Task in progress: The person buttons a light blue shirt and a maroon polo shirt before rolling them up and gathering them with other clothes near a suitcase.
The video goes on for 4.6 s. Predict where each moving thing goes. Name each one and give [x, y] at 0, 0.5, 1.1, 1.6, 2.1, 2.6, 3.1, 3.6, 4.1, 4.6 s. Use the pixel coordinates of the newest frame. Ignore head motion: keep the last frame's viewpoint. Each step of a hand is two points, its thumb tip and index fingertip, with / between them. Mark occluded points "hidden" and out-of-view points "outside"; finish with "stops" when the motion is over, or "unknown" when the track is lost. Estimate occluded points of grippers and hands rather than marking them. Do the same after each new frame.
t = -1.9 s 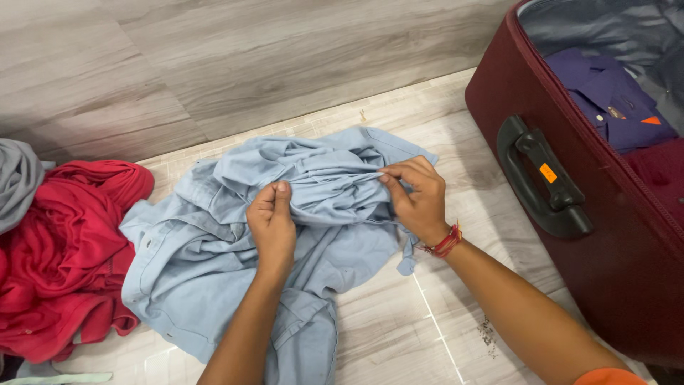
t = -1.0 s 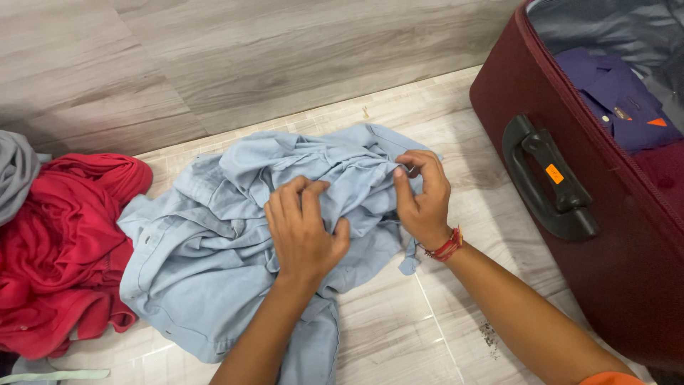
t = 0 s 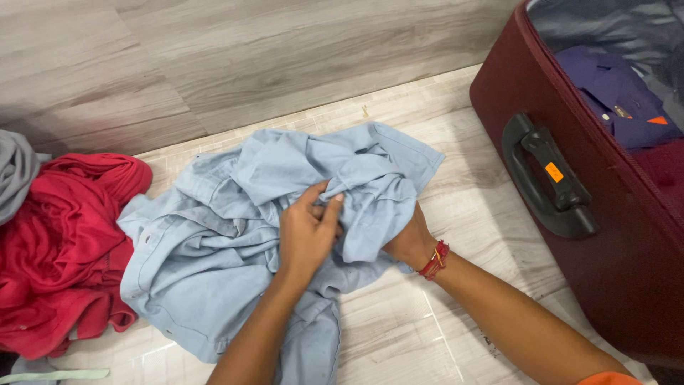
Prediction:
light blue shirt: [276, 235] [285, 237] [289, 235] [278, 235] [271, 236] [271, 234] [294, 233] [281, 235] [276, 236] [278, 227]
left hand: [340, 200]/[332, 187] [217, 173]/[233, 178] [286, 180]/[282, 181] [307, 195]/[288, 194] [339, 201]/[325, 191] [312, 194]/[325, 189] [290, 178]/[293, 179] [411, 257]/[406, 258] [318, 192]/[318, 189] [255, 170]/[218, 151]
right hand: [362, 211]/[364, 202] [389, 169]/[385, 160] [391, 172]/[400, 153] [356, 205]/[357, 181] [379, 177]/[381, 203] [400, 159]/[395, 153] [353, 218]/[354, 216] [365, 225]/[361, 217] [375, 209]/[372, 201] [402, 168]/[408, 155]

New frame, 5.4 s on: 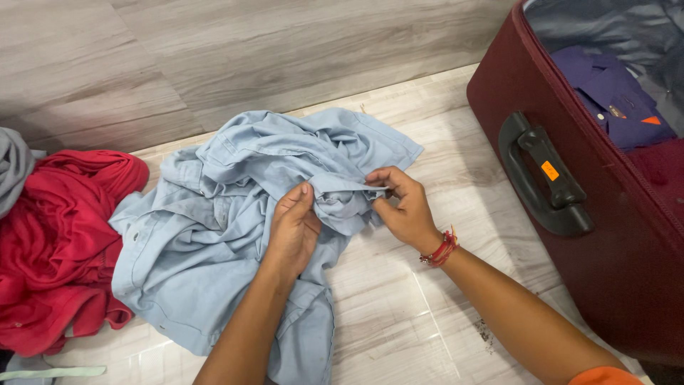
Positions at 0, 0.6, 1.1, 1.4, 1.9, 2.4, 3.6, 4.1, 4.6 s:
light blue shirt: [262, 227] [258, 228] [285, 219] [272, 225] [305, 214] [318, 205] [342, 182] [349, 189] [348, 191]
left hand: [307, 185]/[324, 185] [314, 187]/[316, 182] [279, 175]/[218, 147] [346, 216]/[349, 198] [262, 184]/[226, 155] [208, 165]/[219, 168] [168, 175]/[184, 156] [252, 177]/[197, 168] [256, 179]/[225, 135]
right hand: [376, 199]/[367, 180] [409, 160]/[406, 145] [451, 140]/[477, 121] [369, 204]/[366, 158] [444, 143]/[482, 125] [394, 167]/[395, 162] [412, 157]/[412, 157] [368, 184]/[371, 172] [365, 193]/[351, 184]

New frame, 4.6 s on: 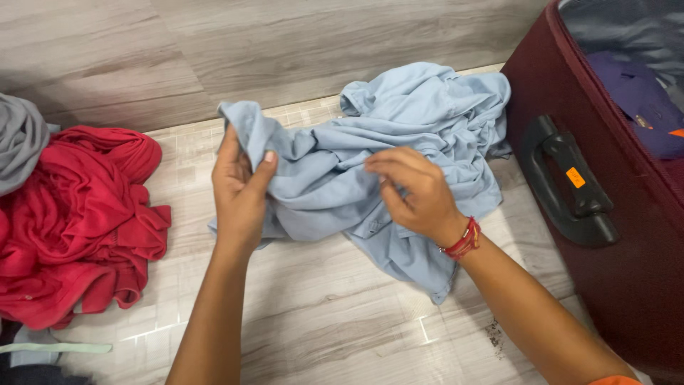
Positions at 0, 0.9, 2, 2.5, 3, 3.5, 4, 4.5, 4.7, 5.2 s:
light blue shirt: [369, 176] [385, 177] [371, 178] [365, 175] [365, 180] [367, 177] [366, 181] [361, 181] [357, 179] [354, 181]
left hand: [277, 158]/[249, 112] [358, 188]/[366, 164] [265, 160]/[265, 156] [311, 181]/[298, 157] [320, 195]/[310, 158] [319, 182]/[305, 161] [384, 237]/[381, 234] [322, 175]/[317, 184] [238, 151]/[246, 165] [350, 203]/[324, 162]
right hand: [385, 179]/[372, 170] [332, 205]/[333, 207] [409, 134]/[402, 156] [375, 161]/[379, 160] [379, 168]/[387, 170] [347, 221]/[359, 205] [361, 212]/[358, 195] [346, 201]/[345, 172] [373, 177]/[372, 173] [369, 182]/[382, 171]

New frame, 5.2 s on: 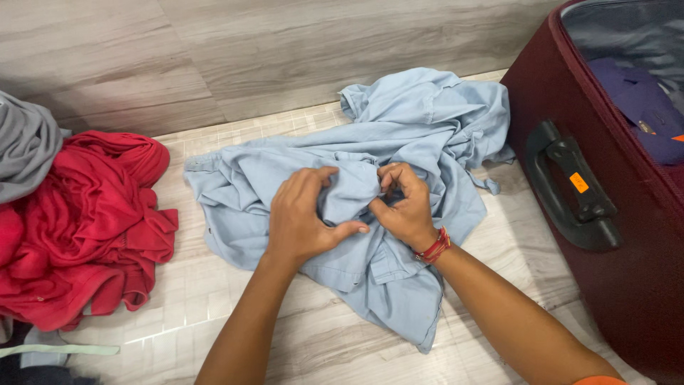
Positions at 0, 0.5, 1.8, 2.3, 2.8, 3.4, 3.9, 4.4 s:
left hand: [354, 215]/[329, 174] [294, 195]/[269, 154] [266, 157]/[274, 164] [362, 199]/[360, 193] [413, 247]/[422, 234] [260, 157]/[274, 167] [360, 201]/[323, 168] [330, 192]/[301, 179]
right hand: [373, 194]/[387, 183] [404, 154]/[420, 131] [376, 195]/[375, 191] [354, 207]/[356, 203] [372, 235]/[359, 238] [376, 188]/[374, 183] [377, 182]/[389, 161] [376, 190]/[391, 183]

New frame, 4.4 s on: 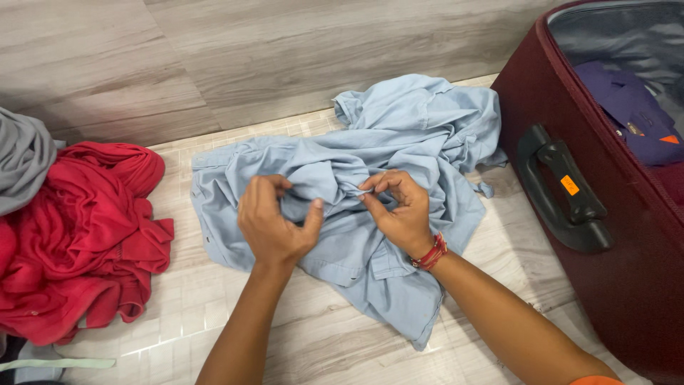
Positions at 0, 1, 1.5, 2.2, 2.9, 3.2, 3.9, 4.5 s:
left hand: [319, 200]/[289, 188] [363, 216]/[347, 226] [387, 247]/[369, 257] [286, 178]/[291, 183] [343, 198]/[320, 183] [296, 180]/[303, 186] [317, 186]/[311, 213] [318, 212]/[300, 198]
right hand: [365, 196]/[379, 189] [351, 217]/[357, 209] [357, 220]/[353, 194] [379, 179]/[376, 178] [362, 190]/[368, 178] [395, 165]/[398, 171] [383, 171]/[389, 166] [402, 158]/[393, 163]

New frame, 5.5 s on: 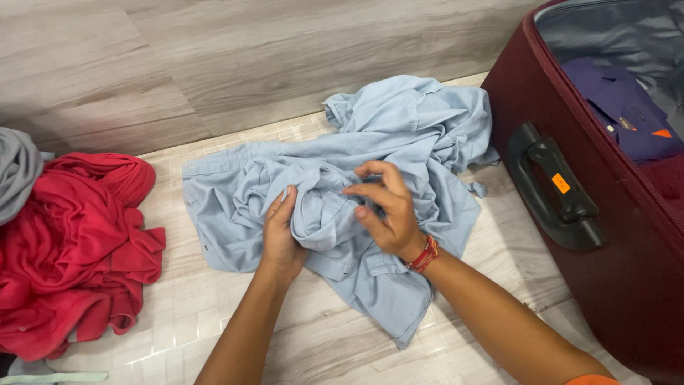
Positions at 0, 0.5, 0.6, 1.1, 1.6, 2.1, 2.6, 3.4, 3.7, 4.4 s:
light blue shirt: [337, 197] [336, 197] [335, 196] [338, 198] [338, 199] [337, 199] [329, 195] [340, 245] [336, 246] [339, 218]
left hand: [290, 186]/[312, 179] [272, 186]/[259, 183] [274, 191]/[262, 181] [277, 188]/[290, 184] [313, 196]/[306, 193] [287, 194]/[254, 168] [246, 177]/[192, 141] [275, 192]/[269, 182] [294, 208]/[280, 195] [244, 204]/[233, 192]
right hand: [359, 204]/[350, 186] [372, 185]/[372, 176] [365, 193]/[366, 179] [359, 209]/[350, 193] [358, 202]/[367, 177] [366, 197]/[361, 135] [401, 169]/[404, 140] [368, 163]/[366, 161] [324, 181]/[300, 155] [379, 57]/[371, 47]

